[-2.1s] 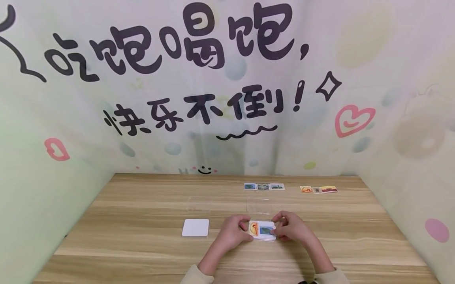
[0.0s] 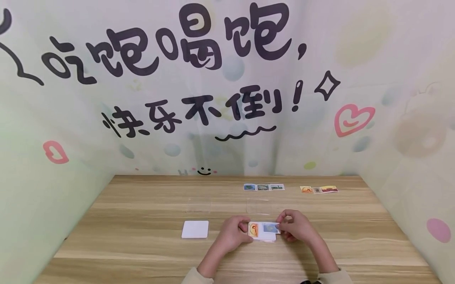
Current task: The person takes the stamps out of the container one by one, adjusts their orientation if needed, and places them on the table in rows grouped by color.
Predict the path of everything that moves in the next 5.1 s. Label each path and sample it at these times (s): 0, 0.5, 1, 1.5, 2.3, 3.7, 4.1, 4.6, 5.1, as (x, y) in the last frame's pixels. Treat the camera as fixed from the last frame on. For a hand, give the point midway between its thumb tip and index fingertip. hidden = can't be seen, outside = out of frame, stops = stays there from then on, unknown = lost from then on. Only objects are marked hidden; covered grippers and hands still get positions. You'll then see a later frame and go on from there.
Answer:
blue landscape stamp: (271, 228) (272, 226) (273, 221) (273, 218) (273, 216) (268, 209) (267, 208) stops
right hand: (276, 225) (278, 222) (280, 219) (281, 216) (280, 215) (274, 206) (273, 205) stops

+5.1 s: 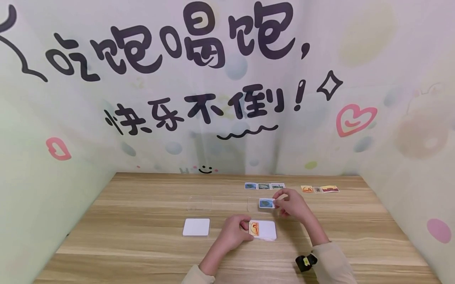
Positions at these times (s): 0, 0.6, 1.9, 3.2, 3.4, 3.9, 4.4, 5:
blue landscape stamp: (267, 204) (266, 202) (264, 198) (257, 192) (257, 192) (256, 190) (255, 190) (253, 188)
right hand: (273, 201) (272, 199) (270, 195) (264, 190) (263, 189) (262, 188) (261, 187) (259, 185)

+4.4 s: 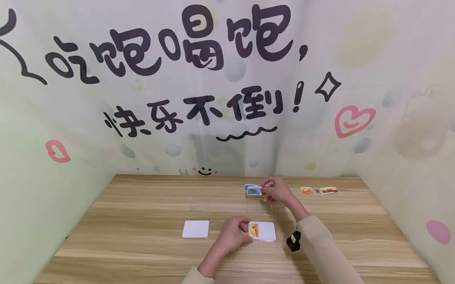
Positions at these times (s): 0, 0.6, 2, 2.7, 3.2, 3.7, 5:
blue landscape stamp: (255, 191) (252, 189) (247, 188) (244, 188) (243, 188) (241, 187) (239, 186)
right hand: (260, 188) (258, 187) (253, 186) (249, 185) (248, 185) (246, 184) (244, 184)

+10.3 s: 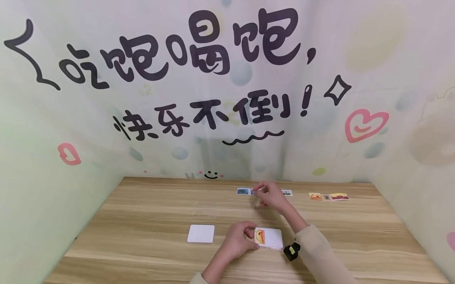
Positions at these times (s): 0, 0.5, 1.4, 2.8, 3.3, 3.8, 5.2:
right hand: (254, 192) (255, 194) (259, 200) (261, 210) (262, 213) (263, 216) (262, 226)

